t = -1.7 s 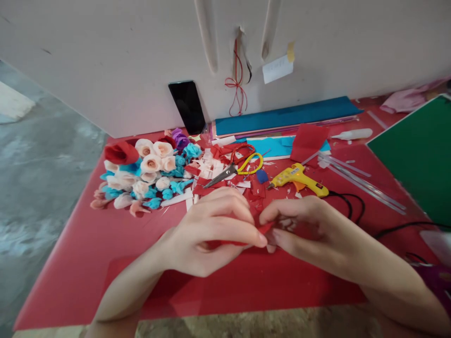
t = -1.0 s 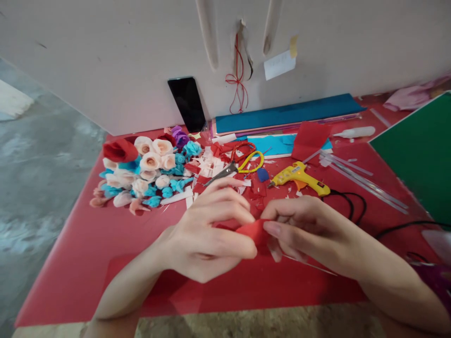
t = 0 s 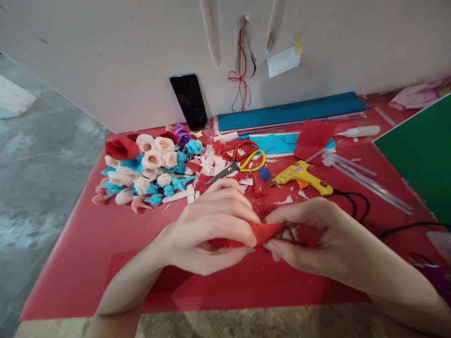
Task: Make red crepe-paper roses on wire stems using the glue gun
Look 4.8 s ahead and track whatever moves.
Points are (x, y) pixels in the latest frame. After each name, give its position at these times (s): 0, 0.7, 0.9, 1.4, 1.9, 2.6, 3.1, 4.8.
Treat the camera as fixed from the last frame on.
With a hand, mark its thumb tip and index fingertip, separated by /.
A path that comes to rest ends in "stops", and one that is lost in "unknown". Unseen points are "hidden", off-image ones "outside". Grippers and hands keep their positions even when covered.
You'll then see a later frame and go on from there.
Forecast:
red crepe-paper rose on wire stem: (258, 233) (258, 232) (258, 231) (258, 222) (256, 228) (252, 222) (250, 219) (212, 219)
yellow hot glue gun: (302, 174) (302, 174) (302, 174) (302, 174) (302, 174) (302, 174) (302, 174) (381, 187)
left hand: (252, 239)/(253, 251) (252, 243)/(254, 256) (255, 242)/(254, 257) (253, 239)/(263, 242) (247, 233)/(251, 246) (251, 231)/(248, 231) (249, 231)/(242, 228) (208, 228)/(202, 242)
right hand: (267, 243)/(262, 250) (270, 236)/(265, 243) (270, 234)/(268, 246) (272, 231)/(274, 248) (271, 236)/(269, 240) (275, 229)/(281, 232) (295, 226)/(277, 225) (318, 208)/(358, 210)

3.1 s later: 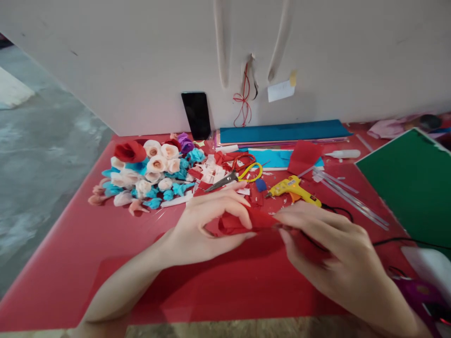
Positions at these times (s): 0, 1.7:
red crepe-paper rose on wire stem: (252, 221) (226, 215)
yellow hot glue gun: (294, 188) (353, 199)
left hand: (251, 231)/(247, 227) (222, 223)/(219, 234)
right hand: (289, 228)/(275, 226) (308, 216)/(339, 218)

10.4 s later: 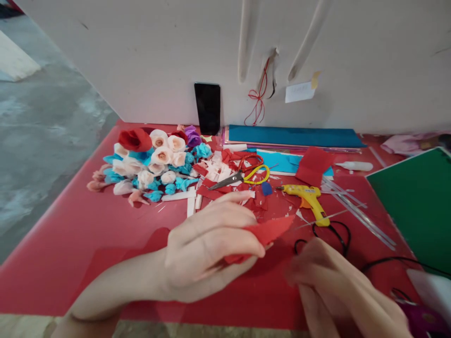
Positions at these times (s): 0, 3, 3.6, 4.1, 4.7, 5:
red crepe-paper rose on wire stem: (262, 234) (265, 240) (260, 224) (264, 227) (264, 246) (264, 246)
left hand: (253, 240)/(260, 251) (272, 250)/(268, 242) (278, 245)/(266, 207) (278, 256)/(279, 186) (273, 276)/(284, 203) (269, 274)/(282, 201)
right hand: (301, 265)/(287, 272) (281, 239)/(280, 232) (292, 238)/(290, 229) (295, 236)/(290, 223) (275, 258)/(281, 265) (271, 256)/(277, 263)

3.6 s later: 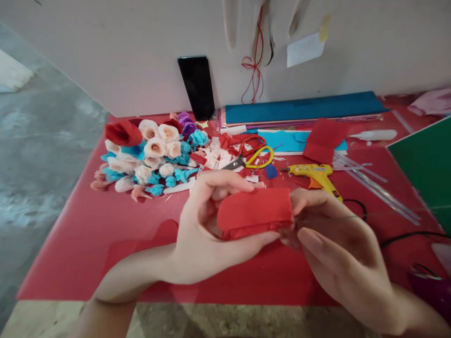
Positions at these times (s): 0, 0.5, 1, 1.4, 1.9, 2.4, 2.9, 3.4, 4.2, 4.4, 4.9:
red crepe-paper rose on wire stem: (256, 213) (260, 216) (264, 236) (265, 235) (266, 230) (262, 227) (259, 227) (254, 223) (255, 214) stops
left hand: (279, 236)/(259, 193) (279, 249)/(275, 165) (276, 268)/(285, 186) (271, 265)/(284, 183) (275, 261)/(283, 180) (267, 247)/(276, 178) (267, 245)/(278, 178) (263, 233)/(276, 231) (264, 221)/(271, 221) (267, 222)/(271, 222) (269, 219)/(269, 217)
right hand: (296, 227)/(292, 216) (300, 224)/(291, 211) (277, 249)/(285, 255) (274, 245)/(282, 252) (277, 243)/(288, 250) (281, 232)/(288, 243) (286, 231)/(301, 251) (284, 230)/(282, 238) (289, 223)/(281, 212) (281, 226)/(277, 219) (278, 220)/(278, 225)

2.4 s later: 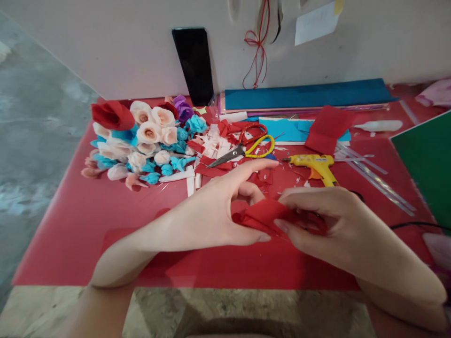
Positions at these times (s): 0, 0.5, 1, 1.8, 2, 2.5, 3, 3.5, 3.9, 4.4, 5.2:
red crepe-paper rose on wire stem: (264, 216) (261, 216) (256, 211) (257, 201) (257, 201) (257, 201) (275, 184) (271, 189) (272, 189) (270, 190) (256, 196)
left hand: (268, 236)/(281, 165) (269, 234)/(282, 164) (265, 222)/(279, 219) (267, 209)/(274, 209) (269, 209)/(274, 210) (272, 207)/(272, 205) unknown
right hand: (283, 220)/(291, 232) (290, 219)/(304, 240) (287, 218)/(286, 226) (294, 211)/(286, 200) (284, 215)/(280, 207) (281, 208)/(281, 213) (295, 202)/(298, 210) (282, 208)/(289, 235) (279, 216)/(279, 241) (282, 221)/(289, 250) (285, 216)/(285, 233)

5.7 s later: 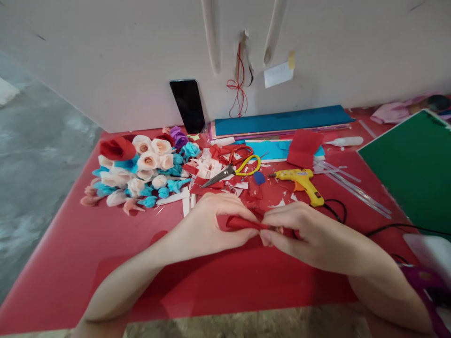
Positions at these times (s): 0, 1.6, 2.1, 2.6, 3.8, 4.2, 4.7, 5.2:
red crepe-paper rose on wire stem: (244, 223) (230, 208) (230, 211) (230, 216) (239, 221) (241, 222) (242, 223) (187, 188)
left hand: (255, 229)/(260, 229) (240, 210)/(244, 211) (239, 214)/(242, 215) (242, 218)/(242, 219) (249, 224)/(249, 224) (254, 226)/(258, 223) (256, 226)/(258, 223) (204, 187)/(206, 189)

